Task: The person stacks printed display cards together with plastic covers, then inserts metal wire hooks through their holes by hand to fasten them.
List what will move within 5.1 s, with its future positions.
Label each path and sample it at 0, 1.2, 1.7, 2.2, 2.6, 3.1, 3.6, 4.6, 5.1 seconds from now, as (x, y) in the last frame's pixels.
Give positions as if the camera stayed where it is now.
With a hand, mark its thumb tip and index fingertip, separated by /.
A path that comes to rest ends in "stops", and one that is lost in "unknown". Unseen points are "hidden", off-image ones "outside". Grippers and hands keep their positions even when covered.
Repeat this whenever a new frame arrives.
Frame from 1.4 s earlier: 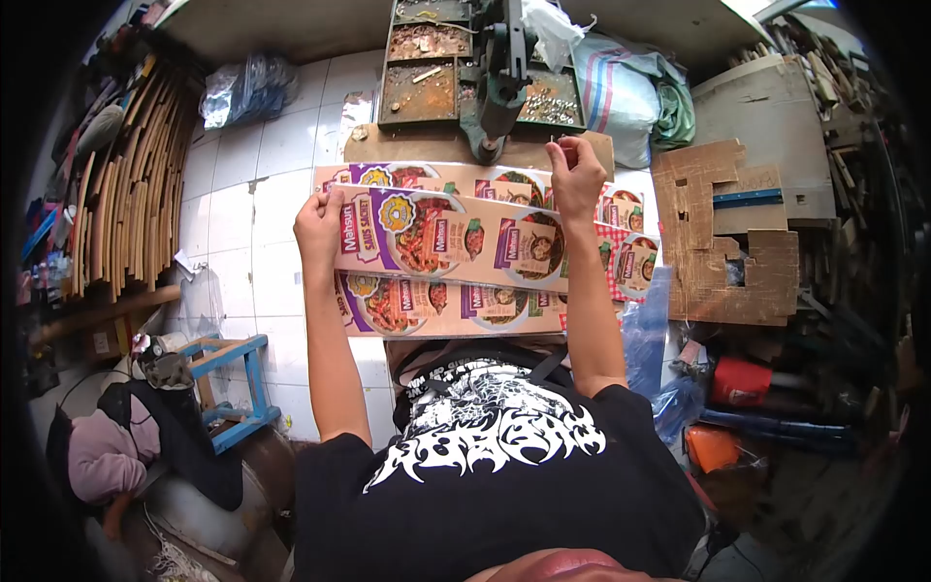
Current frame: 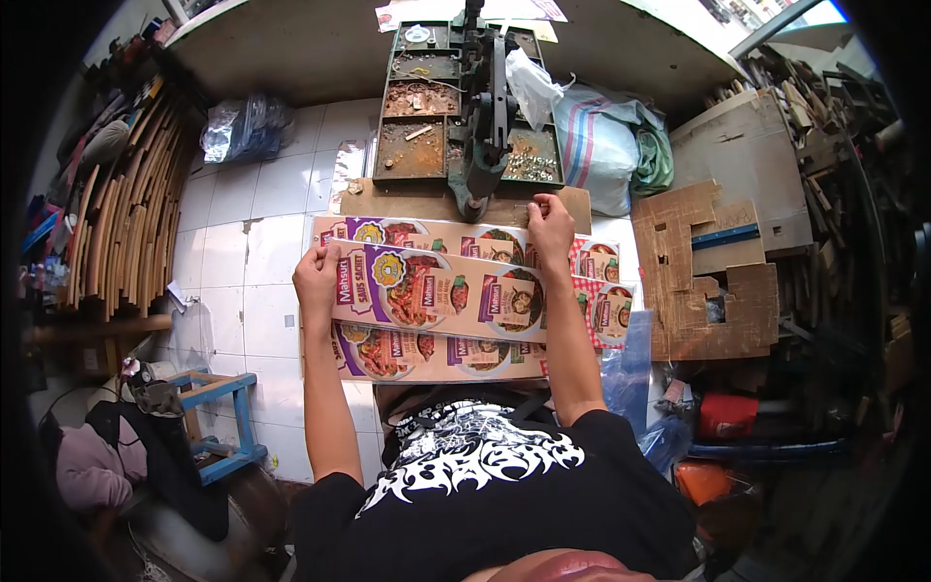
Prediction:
right hand: (534, 206)/(539, 199) (556, 204)/(556, 197) (557, 205)/(548, 199) (545, 206)/(547, 201) (544, 201)/(546, 198) (544, 204)/(547, 200) (554, 212)/(557, 203) (556, 204)/(561, 212) (557, 203)/(561, 208)

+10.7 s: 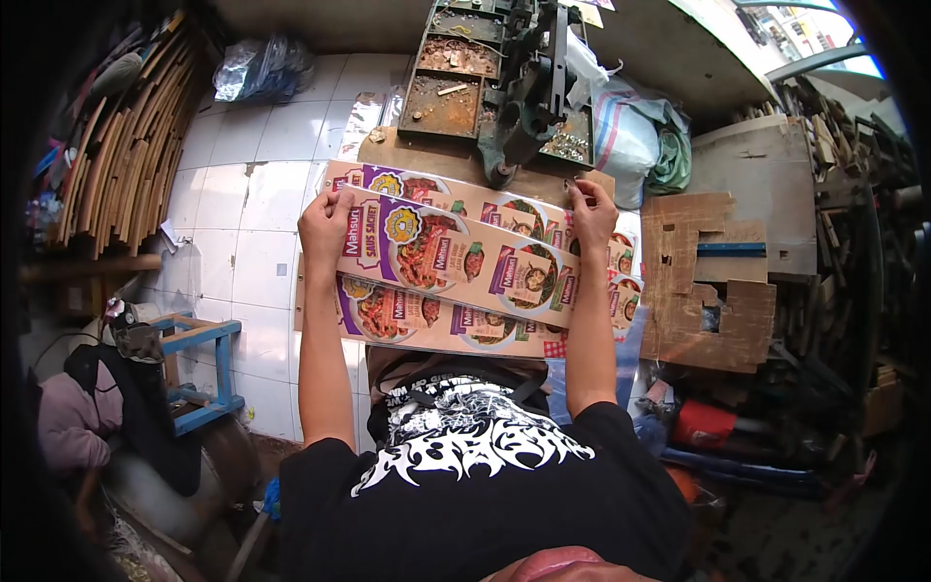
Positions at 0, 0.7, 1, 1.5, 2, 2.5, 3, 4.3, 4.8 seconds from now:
printed display card in plastic cover: (489, 262) (489, 263) (488, 263) (488, 261) (488, 261) (489, 262) (483, 260) (487, 263) (545, 293)
left hand: (349, 192)/(347, 203) (349, 192)/(346, 203) (350, 192)/(346, 203) (350, 193)/(346, 203) (350, 192)/(346, 203) (350, 192)/(346, 202) (350, 193)/(346, 204) (339, 195)/(344, 200) (391, 220)/(395, 208)
right hand: (575, 188)/(579, 182) (576, 185)/(579, 182) (572, 187)/(575, 184) (572, 188)/(576, 184) (572, 185)/(577, 181) (573, 188)/(575, 185) (587, 182)/(588, 180) (628, 289)/(649, 291) (679, 320)/(683, 318)

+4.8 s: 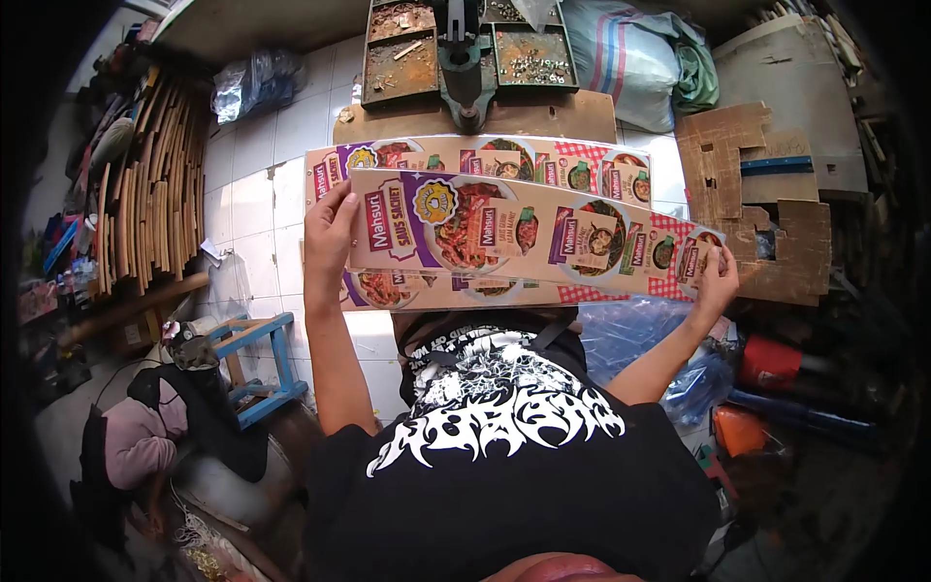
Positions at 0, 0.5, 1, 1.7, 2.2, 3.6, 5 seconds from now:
printed display card in plastic cover: (538, 233) (570, 261) (549, 269) (549, 314) (538, 308) (536, 252) (511, 292)
left hand: (352, 194)/(359, 180) (378, 245)/(379, 187) (344, 285)/(343, 227) (337, 344)/(327, 335) (321, 352)/(304, 331) (282, 297)/(294, 250) (349, 330)/(352, 327)
right hand: (714, 248)/(720, 245) (771, 308)/(774, 306) (782, 299)/(785, 296) (752, 308)/(754, 304) (741, 293)/(743, 289) (756, 259)/(759, 254) (738, 276)/(740, 269)

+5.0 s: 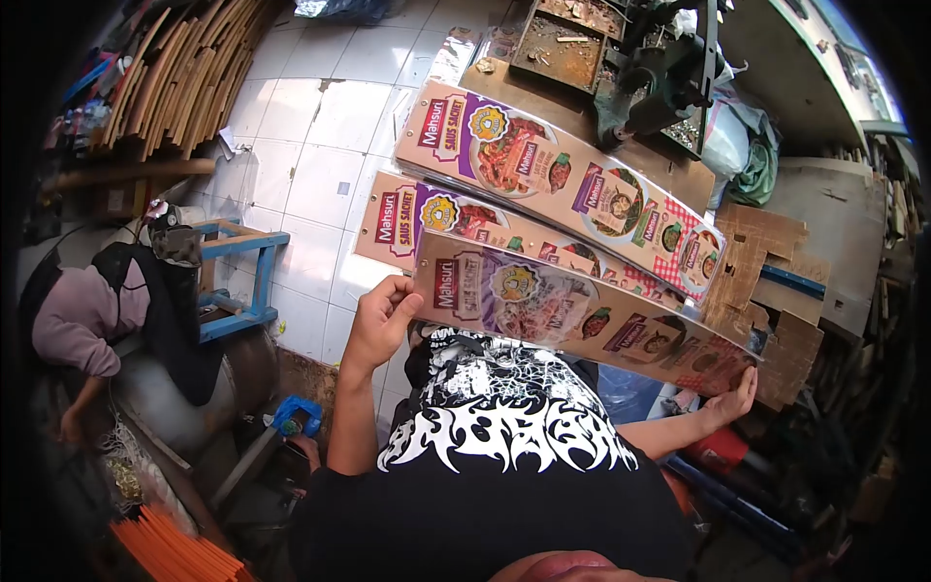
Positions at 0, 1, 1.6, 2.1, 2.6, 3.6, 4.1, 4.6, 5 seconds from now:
printed display card in plastic cover: (589, 317) (558, 323) (544, 426) (538, 449) (543, 446) (541, 252) (552, 300) (554, 285) (546, 279)
stack of printed display cards: (524, 247) (524, 247) (524, 247) (524, 247) (524, 247) (524, 247) (546, 292) (545, 280) (541, 276)
left hand: (419, 297)/(420, 294) (386, 297)/(387, 300) (538, 247)/(542, 237) (522, 265)/(526, 259) (516, 274)/(523, 266) (389, 192)/(380, 186) (358, 239)/(358, 215) (370, 227)/(377, 199) (351, 235)/(371, 202)
right hand: (753, 370)/(754, 364) (727, 346)/(714, 345) (738, 432)/(733, 413) (735, 433)/(728, 416) (738, 432)/(732, 417) (686, 313)/(688, 306) (722, 369)/(734, 354) (711, 359)/(715, 342) (727, 356)/(714, 336)

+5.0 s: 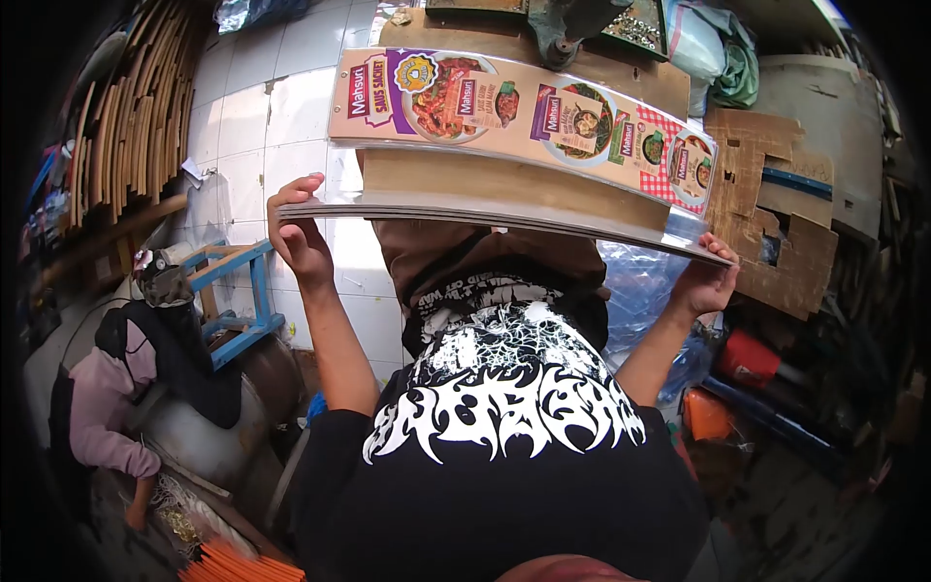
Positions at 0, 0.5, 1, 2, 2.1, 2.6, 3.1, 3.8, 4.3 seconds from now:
left hand: (285, 235)/(304, 193) (275, 195)/(290, 198) (262, 189)/(290, 202) (347, 166)/(332, 151) (346, 167)/(332, 151) (315, 158)/(283, 145) (474, 115)/(466, 73) (472, 73)/(458, 56) (446, 70)/(445, 54)
right hand: (741, 273)/(723, 252) (740, 253)/(727, 246) (754, 268)/(726, 239) (671, 211)/(672, 208) (670, 211)/(670, 208) (726, 197)/(734, 198) (564, 140)/(583, 133) (621, 58)/(623, 54) (682, 98)/(696, 96)

